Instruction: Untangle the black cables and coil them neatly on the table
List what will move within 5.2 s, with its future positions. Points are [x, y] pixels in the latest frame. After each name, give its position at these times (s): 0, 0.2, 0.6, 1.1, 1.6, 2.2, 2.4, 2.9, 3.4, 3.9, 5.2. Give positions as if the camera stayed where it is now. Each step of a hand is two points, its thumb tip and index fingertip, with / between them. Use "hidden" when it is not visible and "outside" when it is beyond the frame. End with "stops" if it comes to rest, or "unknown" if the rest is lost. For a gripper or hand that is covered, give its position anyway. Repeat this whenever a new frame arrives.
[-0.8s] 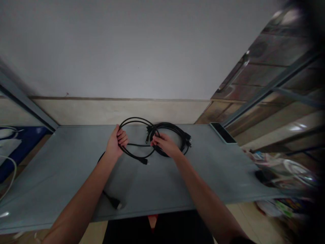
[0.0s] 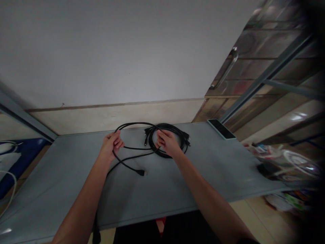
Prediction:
black HDMI cable: [136, 147] [133, 147] [130, 145] [128, 142] [128, 142] [130, 141] [135, 137] [141, 159] [143, 160] [145, 174] [137, 149]
left hand: [122, 131]/[115, 141] [117, 131]/[112, 136] [110, 127]/[107, 138] [108, 131]/[111, 131] [109, 133]/[111, 135] [112, 134]/[113, 138] [118, 133]/[119, 140] [131, 138]/[132, 141] [133, 141]/[135, 144] [142, 147]/[144, 149] [124, 134]/[123, 139]
right hand: [158, 131]/[159, 137] [157, 132]/[160, 138] [150, 138]/[151, 139] [151, 147]/[146, 132] [146, 154]/[141, 142] [142, 157]/[141, 139] [153, 136]/[149, 138] [151, 141]/[149, 141] [149, 140]/[149, 144] [144, 147]/[148, 154] [151, 143]/[148, 134]

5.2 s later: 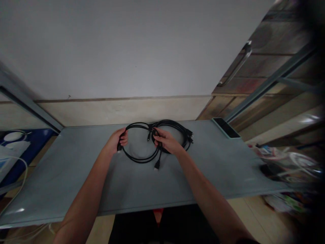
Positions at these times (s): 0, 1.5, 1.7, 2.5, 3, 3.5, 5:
black HDMI cable: [141, 144] [135, 143] [133, 146] [127, 155] [124, 152] [122, 151] [121, 150]
right hand: [154, 138]/[151, 129] [153, 138]/[149, 129] [152, 142]/[147, 131] [146, 167]/[146, 149] [134, 168]/[139, 150] [135, 162]/[137, 158] [140, 164]/[141, 148]

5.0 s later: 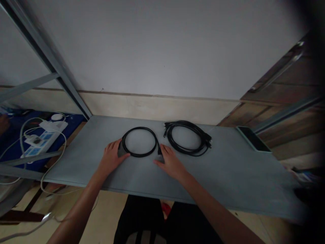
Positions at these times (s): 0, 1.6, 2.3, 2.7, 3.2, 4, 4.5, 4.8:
black HDMI cable: [140, 142] [137, 129] stops
black HDMI cable: hidden hidden hidden [187, 138] [193, 131] [173, 152] [167, 149] [170, 153]
left hand: [128, 152]/[122, 139] [125, 126]/[126, 125] [126, 124]/[122, 124] [164, 139]/[164, 142] [171, 138]/[171, 140] [159, 133]/[159, 132] [151, 126]/[152, 126] [156, 134]/[158, 132]
right hand: [155, 158]/[157, 143] [148, 125]/[146, 123] [149, 124]/[149, 122] [185, 124]/[184, 122] [199, 113]/[196, 113] [175, 130]/[175, 134] [175, 131]/[173, 128] [175, 134]/[172, 134]

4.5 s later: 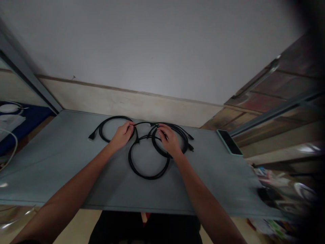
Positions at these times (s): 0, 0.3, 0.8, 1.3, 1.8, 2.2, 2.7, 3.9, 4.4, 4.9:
black HDMI cable: [149, 153] [152, 156] [154, 159] [157, 169] [159, 173] [156, 162] [156, 164] [153, 164] [159, 166] [157, 169]
left hand: [133, 127]/[135, 126] [138, 136]/[141, 134] [137, 138]/[140, 136] [132, 145]/[137, 145] [129, 156]/[134, 156] [131, 134]/[134, 133] [140, 139]/[143, 138] [133, 127]/[134, 126] [129, 124]/[130, 127] [137, 137]/[138, 137]
right hand: [159, 134]/[157, 129] [159, 136]/[156, 136] [164, 136]/[161, 133] [167, 144]/[161, 139] [168, 152]/[163, 153] [171, 133]/[167, 129] [169, 143]/[162, 138] [164, 139]/[159, 135] [169, 140]/[161, 130] [162, 149]/[155, 147]

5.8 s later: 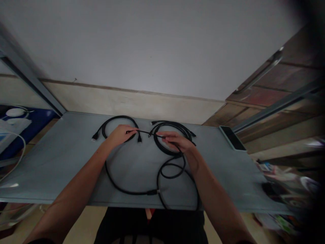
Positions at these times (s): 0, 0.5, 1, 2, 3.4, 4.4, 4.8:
black HDMI cable: [156, 165] [155, 165] [152, 162] [150, 155] [146, 150] [145, 149] [141, 143]
left hand: [137, 132]/[139, 131] [138, 133]/[139, 131] [139, 130]/[138, 133] [125, 118]/[129, 120] [131, 124]/[131, 118] [146, 138]/[143, 139] [150, 156]/[146, 153]
right hand: [167, 142]/[158, 135] [160, 144]/[153, 141] [167, 146]/[159, 129] [181, 144]/[172, 128] [178, 140]/[173, 137] [182, 143]/[174, 141] [183, 134]/[178, 127]

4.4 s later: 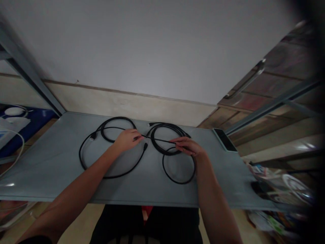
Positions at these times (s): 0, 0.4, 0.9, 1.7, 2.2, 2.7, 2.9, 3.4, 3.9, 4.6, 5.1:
black HDMI cable: [143, 149] [139, 143] [137, 147] [134, 141] [132, 142] [134, 139] stops
left hand: [143, 138]/[141, 139] [147, 156]/[143, 153] [157, 165]/[156, 166] [140, 128]/[139, 127] [136, 129]/[137, 128] [112, 124]/[104, 118] [107, 124]/[102, 122] [111, 124]/[107, 124] [105, 123]/[102, 123] [106, 122]/[103, 119] [117, 120]/[116, 118]
right hand: [177, 143]/[170, 141] [178, 134]/[174, 128] [172, 136]/[168, 132] [194, 131]/[190, 126] [178, 137]/[176, 139] [184, 129]/[183, 127] [189, 127]/[189, 125] [190, 127]/[189, 125] [189, 126]/[188, 124] [186, 127]/[185, 126] [183, 133]/[181, 129]

